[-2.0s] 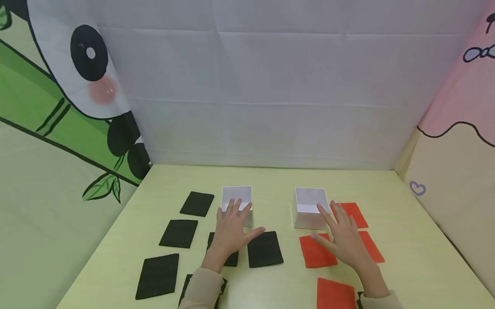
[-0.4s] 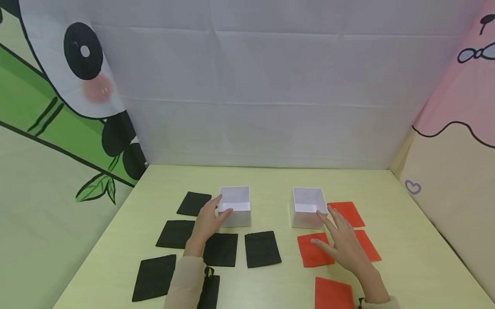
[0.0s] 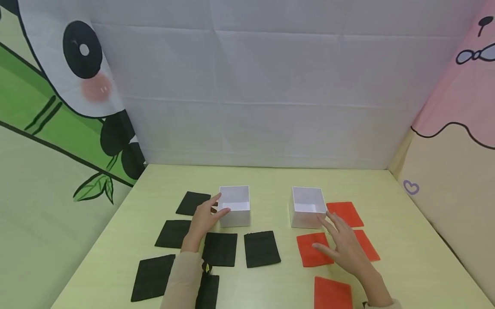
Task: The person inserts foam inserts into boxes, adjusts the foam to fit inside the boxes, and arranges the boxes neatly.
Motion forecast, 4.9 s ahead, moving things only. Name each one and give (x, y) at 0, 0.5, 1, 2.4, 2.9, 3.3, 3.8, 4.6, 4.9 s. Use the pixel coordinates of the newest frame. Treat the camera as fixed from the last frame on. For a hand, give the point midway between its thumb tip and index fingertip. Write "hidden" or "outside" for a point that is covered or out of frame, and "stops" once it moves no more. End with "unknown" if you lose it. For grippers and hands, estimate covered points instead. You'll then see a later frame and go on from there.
right hand: (307, 229) (310, 238) (308, 243) (309, 252) (309, 253) (309, 252) (310, 252) (311, 246) (311, 241)

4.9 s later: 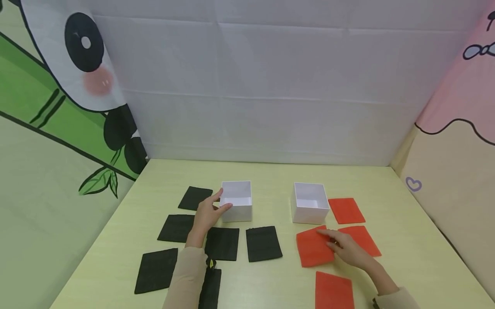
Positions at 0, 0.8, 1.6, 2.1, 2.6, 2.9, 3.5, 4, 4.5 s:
red foam square: (314, 246) (302, 238) (282, 230) (273, 220) (264, 211) (262, 208) (259, 196) (248, 189) (238, 181)
right hand: (312, 236) (304, 226) (284, 220) (276, 212) (268, 204) (266, 201) (263, 189) (253, 182) (243, 175)

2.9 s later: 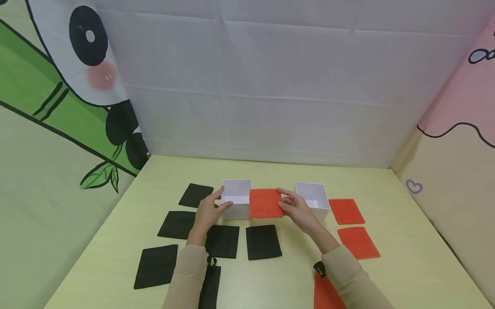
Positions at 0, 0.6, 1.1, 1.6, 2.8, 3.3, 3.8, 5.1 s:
red foam square: (266, 203) (263, 191) (253, 184) (242, 177) (244, 184) (241, 188) stops
right hand: (270, 196) (266, 185) (257, 178) (247, 171) (246, 177) (241, 182) (239, 186) (236, 187)

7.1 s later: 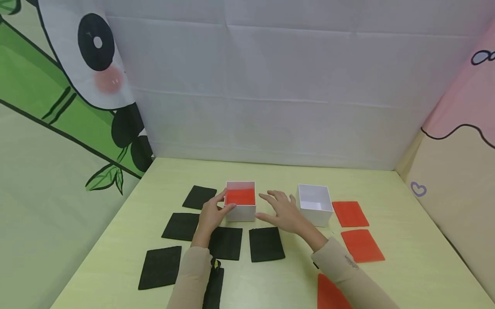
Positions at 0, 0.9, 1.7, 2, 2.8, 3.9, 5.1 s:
red foam square: (332, 294) (332, 294) (332, 294) (332, 294) (332, 294) (332, 295) (277, 227)
right hand: (251, 204) (270, 227) (293, 258) (302, 268) (320, 289) (317, 281) (283, 222)

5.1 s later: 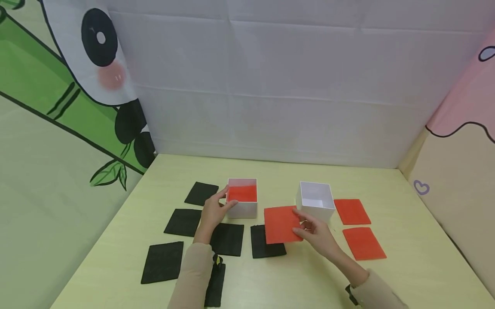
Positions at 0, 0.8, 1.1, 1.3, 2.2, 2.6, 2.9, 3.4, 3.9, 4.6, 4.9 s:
red foam square: (282, 225) (266, 190) (258, 182) (252, 182) (244, 186) stops
right hand: (286, 220) (270, 186) (261, 179) (255, 177) (242, 182) (244, 184) (244, 188) (239, 193) (240, 187) stops

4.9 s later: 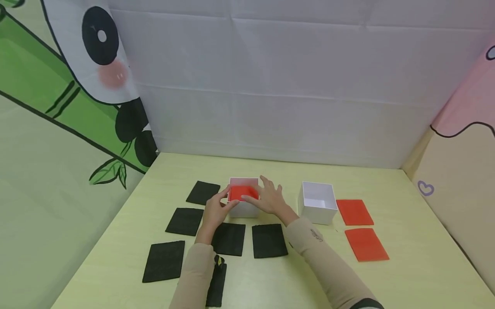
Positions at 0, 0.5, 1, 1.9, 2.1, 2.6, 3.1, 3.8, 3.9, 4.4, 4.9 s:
right hand: (240, 189) (248, 187) (253, 195) (276, 205) (282, 208) (298, 216) (317, 225) (341, 235) (343, 237) (346, 246) (350, 249)

